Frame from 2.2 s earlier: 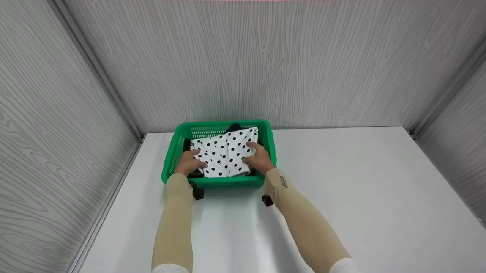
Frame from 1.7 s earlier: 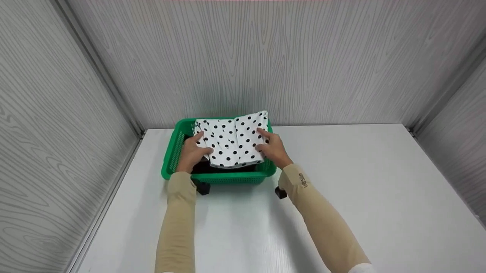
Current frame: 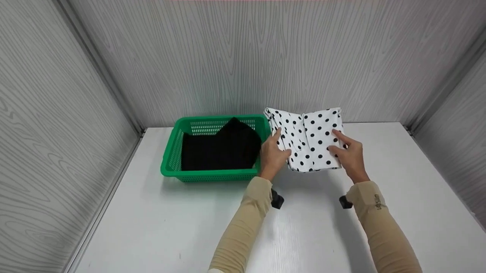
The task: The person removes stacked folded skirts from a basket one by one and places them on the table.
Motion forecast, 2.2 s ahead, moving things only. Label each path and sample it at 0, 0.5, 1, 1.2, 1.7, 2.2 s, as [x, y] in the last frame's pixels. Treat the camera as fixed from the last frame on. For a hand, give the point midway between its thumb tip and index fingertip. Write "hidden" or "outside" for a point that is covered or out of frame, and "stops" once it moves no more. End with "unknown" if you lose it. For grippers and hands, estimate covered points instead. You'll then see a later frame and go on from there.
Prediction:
white skirt with black polka dots: [308, 141] [317, 153] [312, 160] stops
left hand: [279, 134] [291, 150] [286, 160] [283, 163] [286, 166] [279, 142]
right hand: [329, 135] [337, 147] [334, 152] [335, 154] [341, 156] [318, 130]

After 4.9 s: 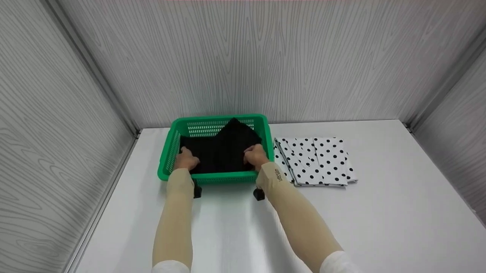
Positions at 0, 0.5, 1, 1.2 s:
left hand: [186, 150] [190, 147] [196, 148] [194, 145]
right hand: [241, 153] [236, 148] [237, 146] [237, 142]

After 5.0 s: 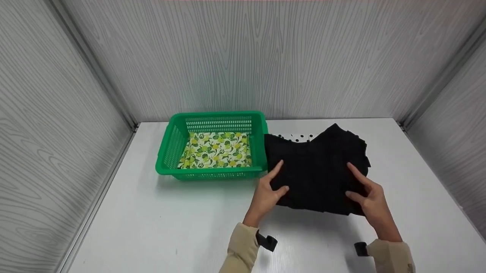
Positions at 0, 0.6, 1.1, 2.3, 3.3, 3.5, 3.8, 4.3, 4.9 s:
black skirt: [318, 174] [318, 200] [313, 192] stops
left hand: [283, 169] [284, 195] [281, 188] [244, 161] [199, 144] [197, 143] [197, 142] [198, 138] [198, 138]
right hand: [342, 174] [340, 199] [334, 194] [322, 156] [249, 137] [243, 136] [241, 138] [240, 140] [239, 142]

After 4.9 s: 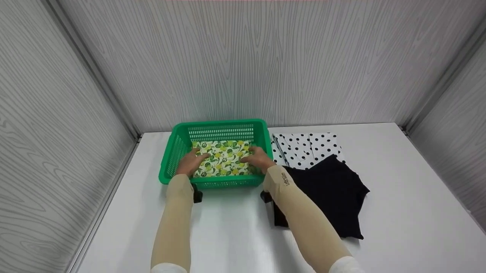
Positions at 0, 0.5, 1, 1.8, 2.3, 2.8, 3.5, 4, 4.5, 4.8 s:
lemon-print skirt: [220, 159] [220, 159] [222, 158] [221, 158] [221, 158] [222, 160] [221, 159] [221, 157] [222, 151] [223, 149]
left hand: [200, 147] [196, 146] [202, 150] [200, 151] [200, 152] [200, 150] [203, 157] [199, 153] [199, 148] [199, 146]
right hand: [241, 150] [241, 150] [239, 154] [239, 154] [239, 153] [238, 153] [234, 157] [237, 152] [239, 145] [241, 143]

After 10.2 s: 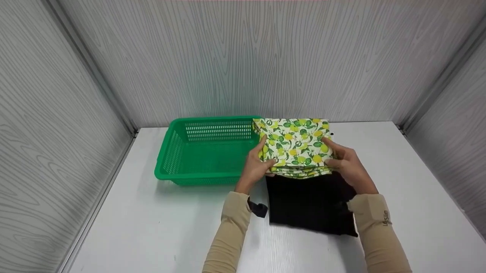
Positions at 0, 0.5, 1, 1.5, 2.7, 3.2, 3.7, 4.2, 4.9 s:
lemon-print skirt: [295, 146] [306, 149] [316, 151] [324, 153] [345, 159] [355, 162] [362, 166] [372, 170] [385, 179]
left hand: [268, 143] [279, 146] [288, 149] [296, 152] [316, 160] [324, 164] [331, 169] [339, 174] [353, 179]
right hand: [320, 145] [331, 147] [341, 150] [350, 151] [371, 158] [380, 161] [386, 165] [396, 170] [408, 177]

